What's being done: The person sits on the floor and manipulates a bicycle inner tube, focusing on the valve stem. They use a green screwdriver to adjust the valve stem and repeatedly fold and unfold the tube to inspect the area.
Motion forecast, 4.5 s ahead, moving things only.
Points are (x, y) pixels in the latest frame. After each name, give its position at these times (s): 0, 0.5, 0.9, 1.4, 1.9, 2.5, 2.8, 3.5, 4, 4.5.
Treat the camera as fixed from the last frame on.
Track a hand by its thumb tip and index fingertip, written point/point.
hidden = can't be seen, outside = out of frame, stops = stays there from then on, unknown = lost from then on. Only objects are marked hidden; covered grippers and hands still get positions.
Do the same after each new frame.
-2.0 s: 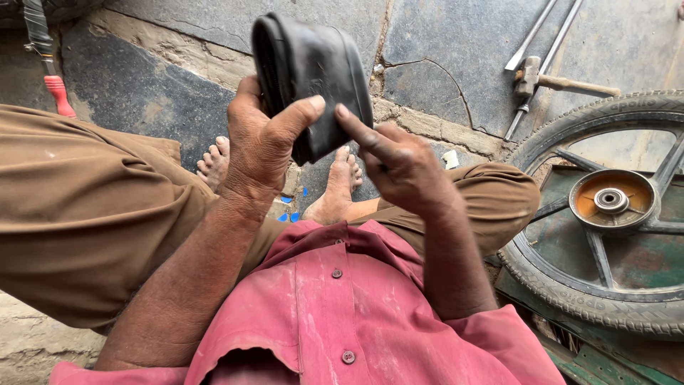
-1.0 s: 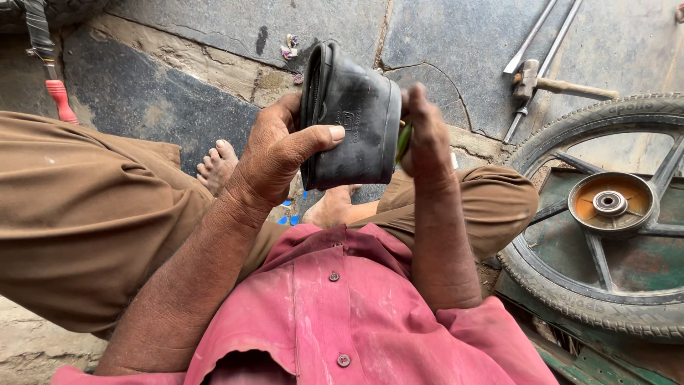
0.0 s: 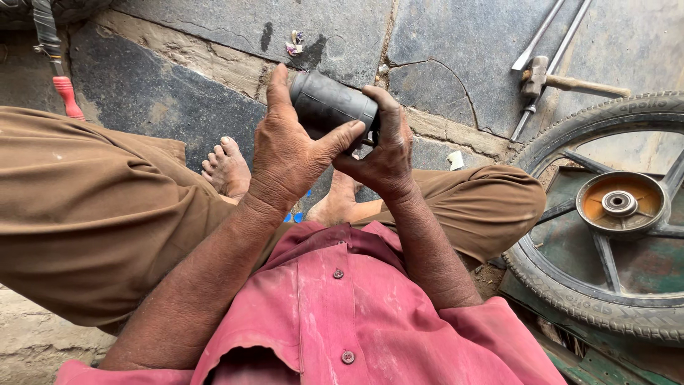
folded black rubber inner tube: (332, 107) (337, 108) (341, 106) (351, 92) (323, 105) (305, 115) (303, 110) (300, 109) (294, 106) (301, 116)
small green screwdriver: hidden hidden hidden (366, 161) (343, 150) hidden hidden hidden hidden hidden
left hand: (360, 130)/(281, 63) (380, 154)/(290, 60) (373, 146)/(306, 59) (349, 112)/(315, 75) (303, 86)/(301, 104) (289, 109)/(274, 115) (291, 124)/(271, 103) (311, 145)/(273, 92) (307, 128)/(269, 93) (308, 144)/(273, 93)
right hand: (333, 147)/(370, 87) (328, 134)/(379, 90) (334, 132)/(384, 92) (381, 109)/(364, 80) (338, 99)/(333, 113) (308, 140)/(324, 112) (308, 148)/(310, 117) (296, 105)/(316, 99) (291, 104)/(309, 100) (296, 108)/(315, 104)

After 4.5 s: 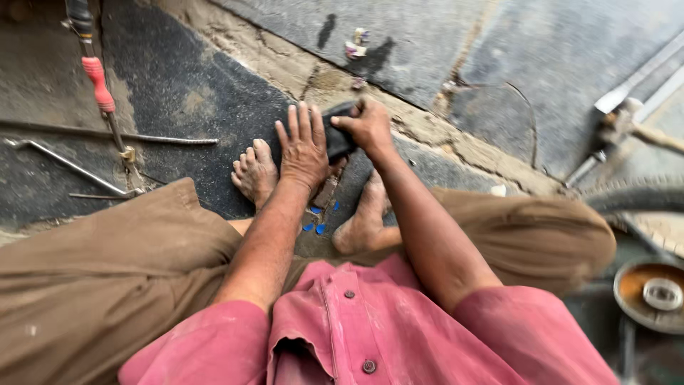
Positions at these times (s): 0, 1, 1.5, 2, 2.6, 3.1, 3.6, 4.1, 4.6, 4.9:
folded black rubber inner tube: (339, 130) (353, 118) (350, 124) (347, 136) (376, 129) (520, 188) (386, 229) (384, 234) stops
small green screwdriver: hidden hidden hidden hidden hidden (581, 182) (534, 218) (597, 313) (557, 323) (534, 318)
left hand: (342, 160)/(311, 104) (358, 114)/(323, 94) (359, 124)/(327, 109) (357, 134)/(319, 121) (393, 130)/(360, 107) (512, 188)/(529, 124) (298, 217)/(365, 176) (299, 217)/(361, 177) (307, 215)/(355, 174) (313, 219)/(367, 180)
right hand: (334, 120)/(357, 116) (651, 59)/(640, 35) (606, 137)/(600, 95) (613, 149)/(613, 112) (611, 140)/(603, 118) (609, 161)/(589, 123) (511, 226)/(508, 192) (537, 298)/(557, 282) (518, 320)/(527, 302) (516, 315)/(531, 317)

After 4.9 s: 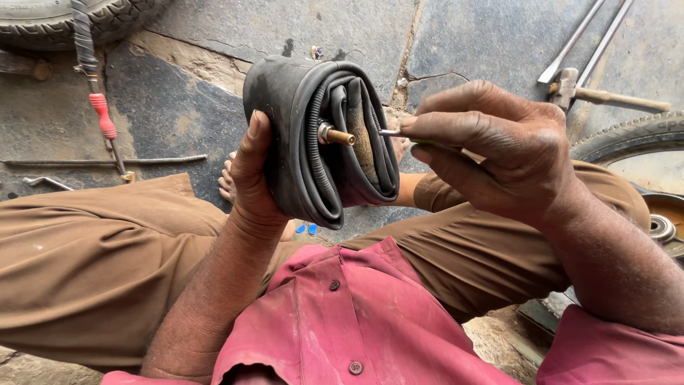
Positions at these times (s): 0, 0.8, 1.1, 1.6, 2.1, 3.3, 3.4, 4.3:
folded black rubber inner tube: (320, 139) (329, 146) (330, 147) (347, 138) (314, 110) (340, 137) (344, 135) (263, 131)
small green screwdriver: (422, 139) (406, 160) (401, 164) (457, 100) (435, 95) (442, 82) (445, 84) (383, 63)
left hand: (256, 117)/(304, 100) (266, 117)/(308, 105) (271, 117)/(314, 102) (315, 107)/(348, 98) (313, 90)/(309, 100) (347, 128)/(315, 143) (352, 128)/(320, 143) (411, 69)/(388, 17)
right hand: (416, 151)/(411, 128) (424, 178)/(410, 161) (422, 180)/(410, 162) (443, 110)/(440, 82) (428, 106)/(421, 88) (438, 96)/(429, 75) (438, 95)/(431, 76) (375, 66)/(361, 37)

